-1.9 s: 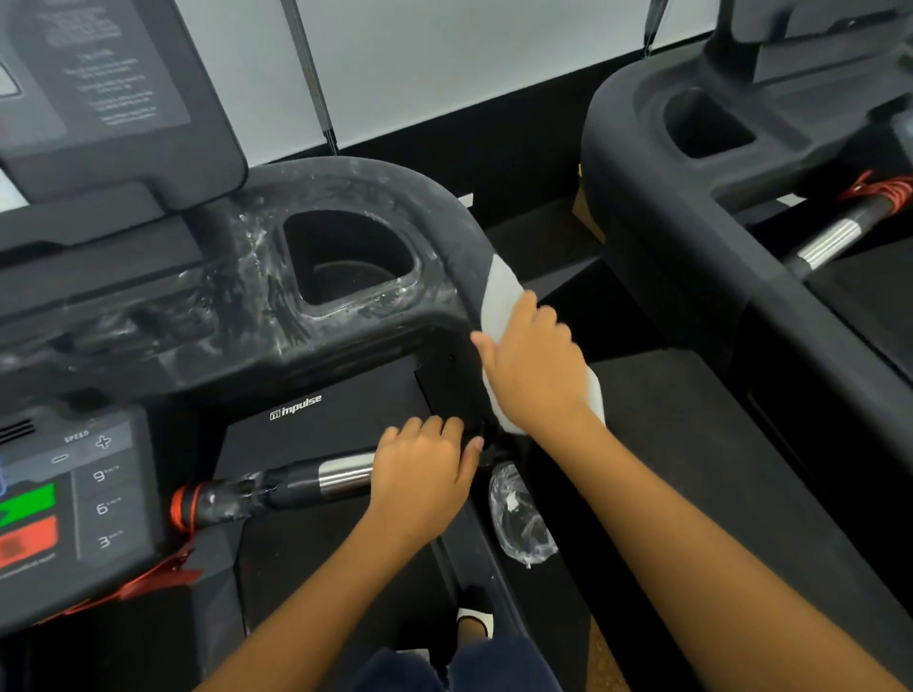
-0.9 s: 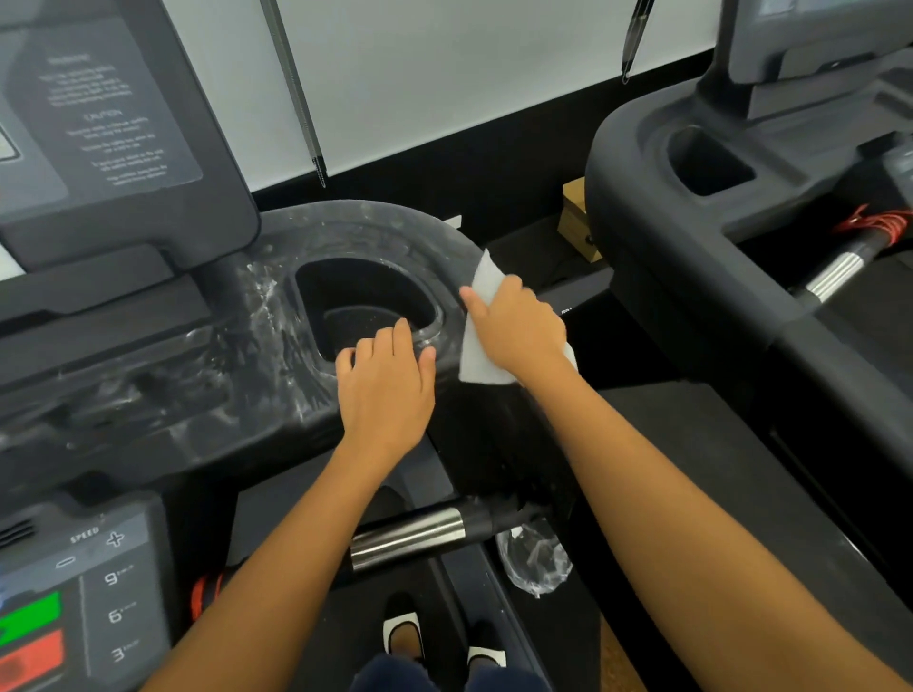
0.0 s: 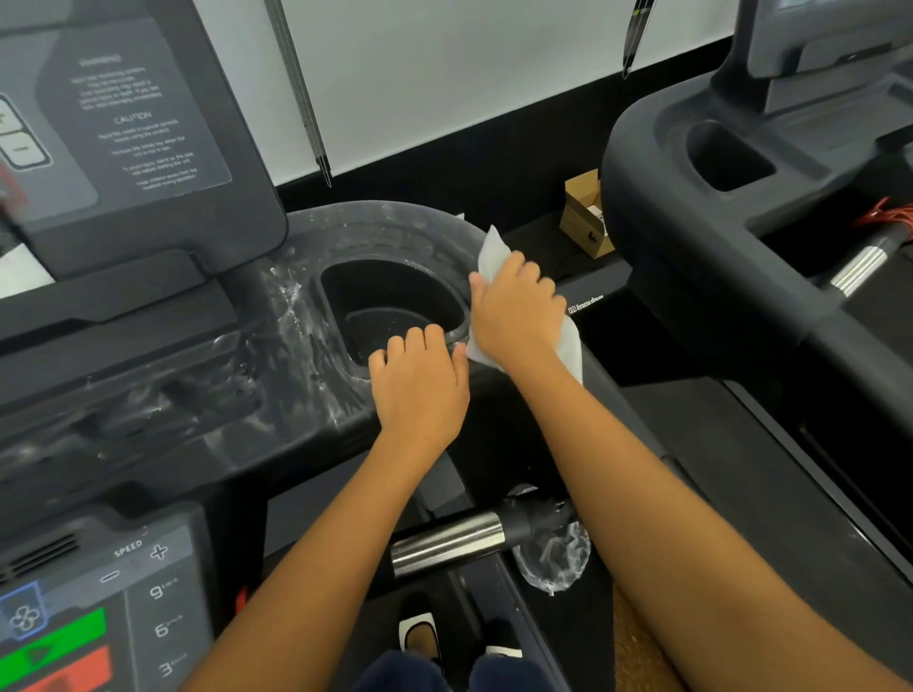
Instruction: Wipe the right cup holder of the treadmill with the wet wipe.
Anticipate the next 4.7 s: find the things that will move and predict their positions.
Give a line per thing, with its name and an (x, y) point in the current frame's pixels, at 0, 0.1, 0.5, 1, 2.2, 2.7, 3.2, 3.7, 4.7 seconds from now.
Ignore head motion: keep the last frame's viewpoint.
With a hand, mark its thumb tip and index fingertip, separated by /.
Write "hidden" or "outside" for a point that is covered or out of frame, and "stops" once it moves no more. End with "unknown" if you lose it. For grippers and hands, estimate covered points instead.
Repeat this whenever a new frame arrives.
white wet wipe: (494, 260) (482, 251) (469, 240) (472, 250) (396, 271) (418, 275) (402, 267) (376, 234) (354, 327)
left hand: (457, 347)/(435, 353) (456, 343)/(433, 349) (453, 326)/(432, 344) (452, 333)/(436, 355) (462, 328)/(435, 347) (463, 328)/(433, 347) (462, 327)/(435, 338) (460, 330)/(432, 341) (281, 384)/(242, 344)
right hand: (476, 273)/(519, 267) (470, 268)/(511, 249) (453, 252)/(491, 232) (461, 258)/(500, 228) (351, 230)/(347, 197) (371, 225)/(377, 194) (351, 227)/(359, 191) (371, 227)/(370, 190) (238, 340)/(260, 286)

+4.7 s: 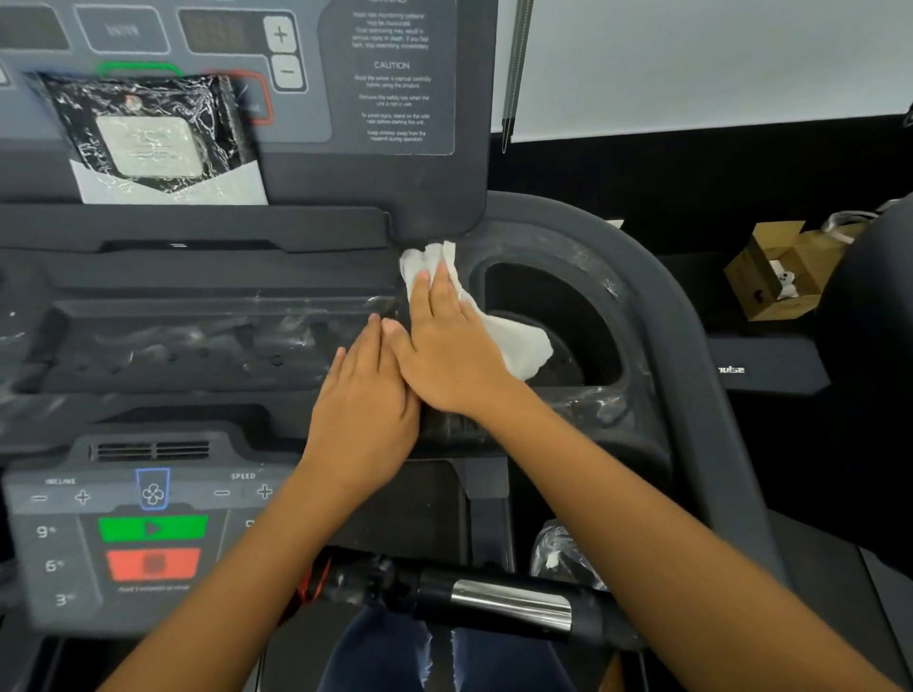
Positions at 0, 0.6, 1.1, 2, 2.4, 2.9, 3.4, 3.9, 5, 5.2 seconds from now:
white wet wipe: (499, 335) (489, 308) (511, 294) (466, 248) (510, 239) (582, 277) (598, 356) (627, 377) (510, 397) (519, 414)
left hand: (415, 371)/(394, 313) (417, 377)/(386, 313) (419, 381)/(386, 318) (420, 381)/(385, 319) (443, 360)/(407, 301) (468, 370)/(449, 316) (467, 370)/(448, 319) (462, 376)/(442, 323) (442, 374)/(443, 326) (440, 373)/(441, 326)
right hand: (391, 308)/(427, 259) (383, 274)/(430, 235) (415, 278)/(452, 236) (481, 263)/(478, 259) (513, 268)/(514, 259) (601, 320)/(590, 301) (615, 414)/(627, 363) (614, 446)/(634, 384) (490, 459)/(489, 418) (549, 457)/(543, 422)

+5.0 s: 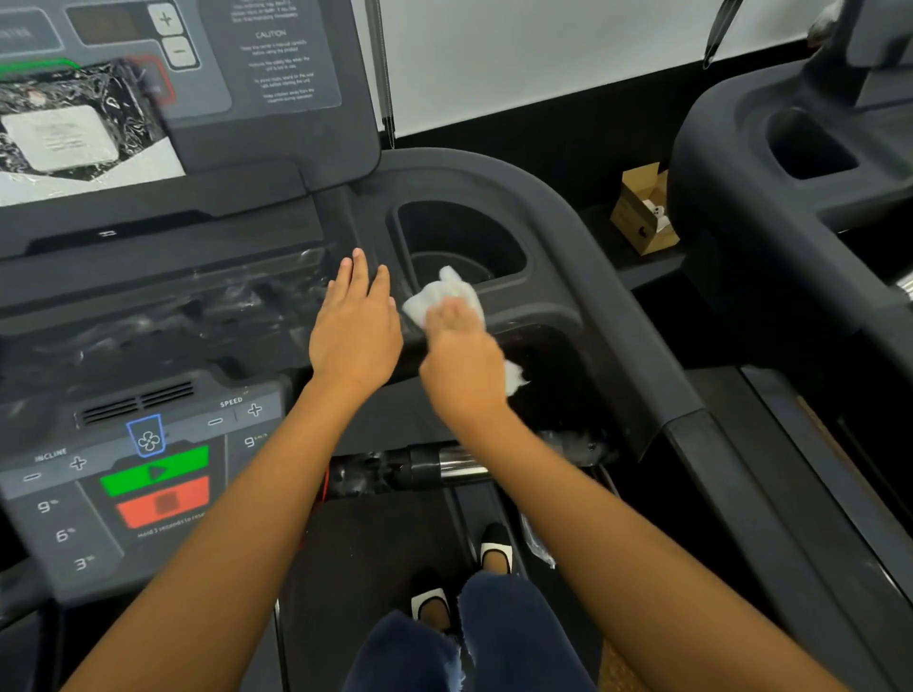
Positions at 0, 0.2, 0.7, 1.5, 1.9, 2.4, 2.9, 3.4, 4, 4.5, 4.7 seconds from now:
white wet wipe: (444, 297) (456, 313) (396, 255) (411, 281) (428, 296) (396, 287) (379, 273) (500, 231) (416, 264) (452, 272) (429, 260)
left hand: (383, 294)/(373, 259) (381, 293)/(371, 258) (354, 279)/(352, 252) (357, 285)/(355, 257) (348, 299)/(351, 263) (331, 308)/(344, 262) (332, 302)/(355, 268) (328, 286)/(330, 248) (371, 270)/(348, 234) (385, 269)/(354, 229) (385, 272)/(354, 229)
right hand: (441, 351)/(432, 322) (488, 339)/(477, 315) (394, 304)/(389, 293) (394, 325)/(378, 281) (424, 354)/(399, 298) (393, 327)/(388, 262) (386, 322)/(368, 279) (513, 204)/(493, 194) (403, 213)/(396, 240) (444, 238)/(442, 244) (437, 227)/(425, 232)

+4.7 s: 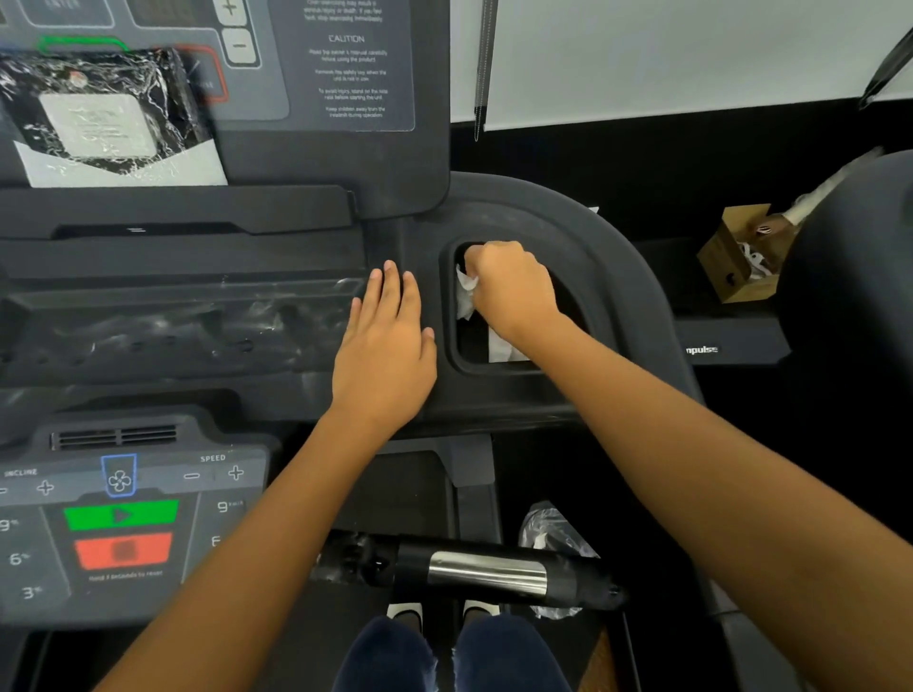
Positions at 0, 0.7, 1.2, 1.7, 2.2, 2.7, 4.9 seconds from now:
white wet wipe: (478, 311) (545, 352) (517, 349) (486, 346) (481, 337) (480, 354) hidden
right hand: (496, 277)/(481, 279) (509, 361)/(524, 369) (523, 327)/(515, 322) (486, 335)/(489, 334) (474, 335)/(464, 329) (481, 356)/(474, 359) unknown

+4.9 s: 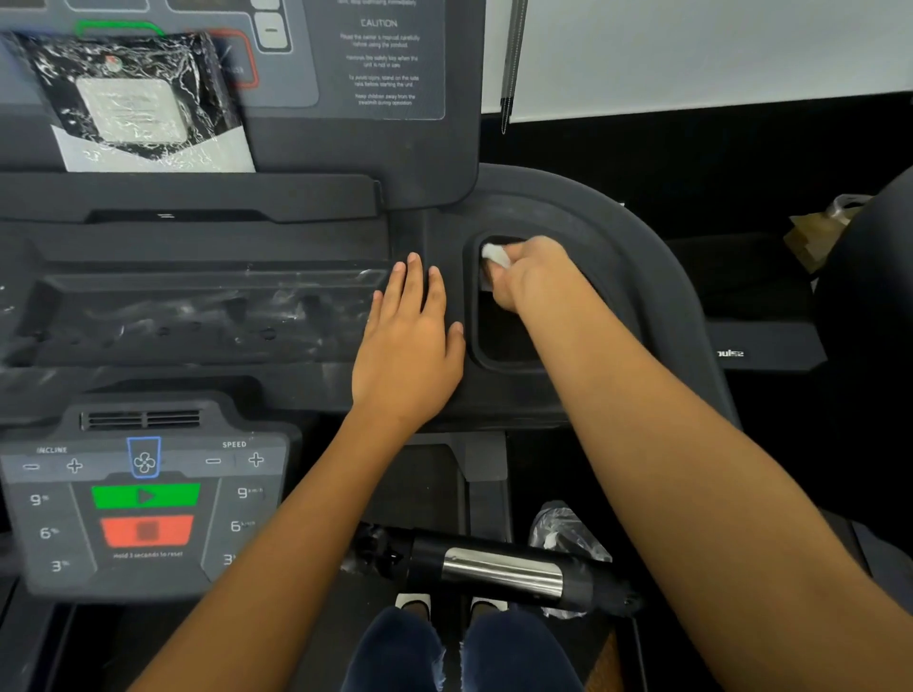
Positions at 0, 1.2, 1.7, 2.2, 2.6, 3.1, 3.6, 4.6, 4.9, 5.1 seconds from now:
white wet wipe: hidden (434, 219) (448, 304) (577, 352) (637, 358) (621, 363) (677, 427) (631, 502) (610, 476) (609, 460)
left hand: (453, 317)/(427, 260) (377, 299)/(363, 256) (382, 351)/(380, 302) (392, 362)/(377, 309) (390, 361)/(371, 311) (392, 362)/(373, 310) (392, 360)/(369, 311) (555, 434)/(559, 370) (531, 434)/(552, 373) (529, 436)/(555, 373)

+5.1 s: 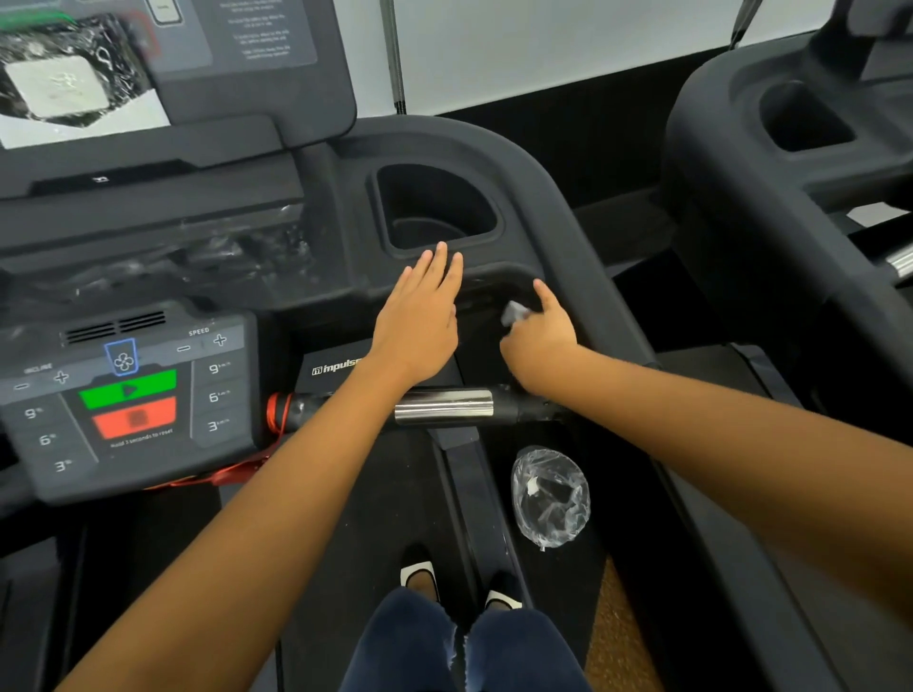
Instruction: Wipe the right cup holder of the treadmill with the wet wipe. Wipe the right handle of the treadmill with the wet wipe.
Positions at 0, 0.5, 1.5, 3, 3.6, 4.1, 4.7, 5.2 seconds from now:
white wet wipe: (515, 314) (487, 313) (499, 298) (480, 299) (517, 297) (497, 291) (309, 360) (306, 356)
left hand: (446, 302)/(453, 247) (447, 290)/(452, 255) (408, 262)/(415, 262) (388, 275)/(394, 246) (364, 289)/(363, 248) (339, 290)/(337, 235) (255, 284)/(260, 254) (232, 288)/(247, 289)
right hand: (524, 371)/(519, 351) (508, 324)/(499, 321) (486, 285)/(483, 287) (458, 271)/(466, 290) (484, 258)/(485, 283) (436, 265)/(424, 280) (354, 255)/(315, 278) (321, 261)/(311, 292)

